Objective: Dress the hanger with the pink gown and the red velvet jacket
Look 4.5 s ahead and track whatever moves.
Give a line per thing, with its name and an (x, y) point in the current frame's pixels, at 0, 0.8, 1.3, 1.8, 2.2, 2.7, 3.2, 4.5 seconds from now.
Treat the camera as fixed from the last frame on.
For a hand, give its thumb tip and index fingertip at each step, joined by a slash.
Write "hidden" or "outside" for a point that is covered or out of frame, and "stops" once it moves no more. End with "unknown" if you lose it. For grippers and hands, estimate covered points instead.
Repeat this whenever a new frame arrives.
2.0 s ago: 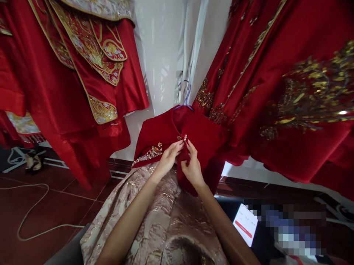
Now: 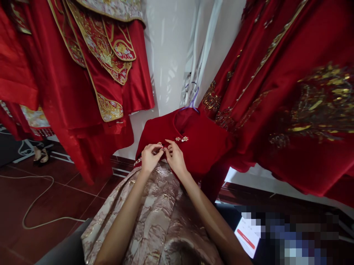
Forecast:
left hand: (162, 150)/(163, 147) (158, 161)/(159, 157) (156, 167)/(156, 155) (158, 166)/(147, 150) (150, 162)/(149, 155) (157, 167)/(160, 163) (163, 170)/(164, 164) (163, 173)/(164, 168)
right hand: (167, 149)/(166, 141) (176, 160)/(173, 157) (173, 173)/(171, 167) (175, 175)/(175, 168) (170, 177)/(174, 174) (178, 177)/(183, 174) (180, 171)/(182, 169) (169, 169)/(165, 156)

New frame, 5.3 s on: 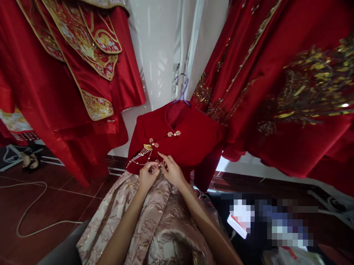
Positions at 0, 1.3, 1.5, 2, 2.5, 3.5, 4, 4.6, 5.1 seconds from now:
red velvet jacket: (177, 140) (176, 139) (176, 139) (178, 139) (178, 141) (181, 143) (181, 143) (181, 140) (181, 125)
left hand: (157, 169)/(159, 165) (160, 168)/(159, 165) (159, 168)/(159, 165) (156, 151)/(156, 152) (157, 144)/(158, 145) (178, 136)/(177, 135) (177, 137)/(175, 133) (163, 124)/(166, 113) (144, 119)/(144, 111)
right hand: (163, 165)/(159, 152) (165, 165)/(164, 164) (165, 166)/(164, 165) (169, 170)/(169, 170) (173, 173)/(172, 172) (186, 172)/(183, 168) (183, 173)/(181, 169) (171, 121)/(185, 119) (196, 126)/(207, 128)

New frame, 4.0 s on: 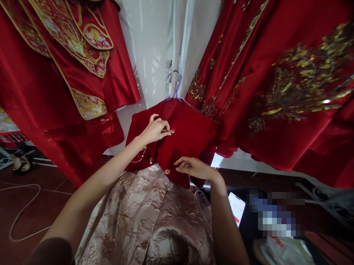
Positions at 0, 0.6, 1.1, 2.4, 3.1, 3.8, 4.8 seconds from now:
red velvet jacket: (173, 141) (172, 138) (174, 123) (170, 146) stops
pink brocade gown: (153, 215) (153, 215) (153, 215) (153, 201) (153, 204) (151, 204) (152, 200)
left hand: (171, 135)/(169, 131) (156, 123)/(160, 112) (138, 117)/(138, 109) (141, 113)/(141, 117) (161, 128)/(161, 131) (157, 137)/(157, 139) (131, 126)/(133, 129)
right hand: (177, 170)/(175, 167) (164, 119)/(178, 117) (189, 124)/(200, 126) (211, 117)/(211, 118) (207, 143)/(205, 145) (220, 130)/(218, 132) (204, 110)/(205, 114)

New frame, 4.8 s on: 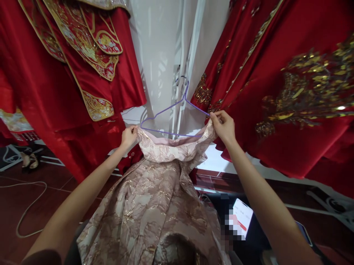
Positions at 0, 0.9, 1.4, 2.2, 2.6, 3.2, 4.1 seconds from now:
red velvet jacket: (131, 158) (134, 157) (132, 141) (151, 133) (154, 134) (177, 131) (179, 133)
pink brocade gown: (158, 202) (157, 203) (157, 201) (154, 209) stops
left hand: (137, 127)/(139, 131) (143, 151)/(140, 137) (141, 114)/(142, 115) (165, 113)/(161, 116) (160, 114)/(158, 117) (161, 117)/(160, 117) (162, 121)/(160, 120)

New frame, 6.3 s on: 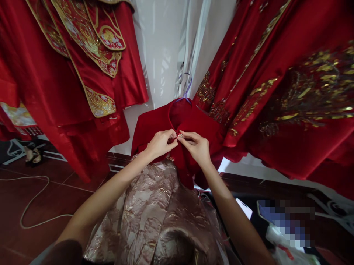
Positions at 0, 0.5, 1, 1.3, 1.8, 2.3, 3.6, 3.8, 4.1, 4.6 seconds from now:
left hand: (177, 141)/(177, 141) (179, 141)/(181, 139) (171, 138)/(176, 141) (169, 154)/(171, 154) (165, 158)/(166, 155) (157, 147)/(154, 143) (155, 144)/(154, 142) (154, 144)/(153, 142) (153, 164)/(155, 160) (151, 167)/(152, 153)
right hand: (181, 140)/(180, 132) (181, 139)/(181, 129) (187, 154)/(188, 148) (178, 163)/(173, 149) (169, 159)/(166, 155) (171, 158)/(171, 155) (159, 142)/(160, 140) (159, 144)/(160, 142) (170, 163)/(169, 162) (170, 164)/(170, 163)

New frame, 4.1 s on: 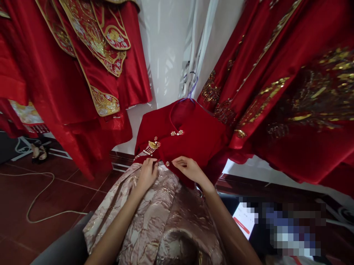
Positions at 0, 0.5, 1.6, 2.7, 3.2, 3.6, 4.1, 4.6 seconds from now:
left hand: (156, 164)/(158, 159) (154, 166)/(156, 153) (154, 155)/(151, 152) (167, 168)/(165, 161) (168, 172)/(168, 169) stops
right hand: (174, 163)/(172, 163) (173, 164)/(173, 164) (165, 172)/(169, 167) (178, 175)/(180, 168) (172, 176)/(174, 170) (172, 170)/(175, 167) stops

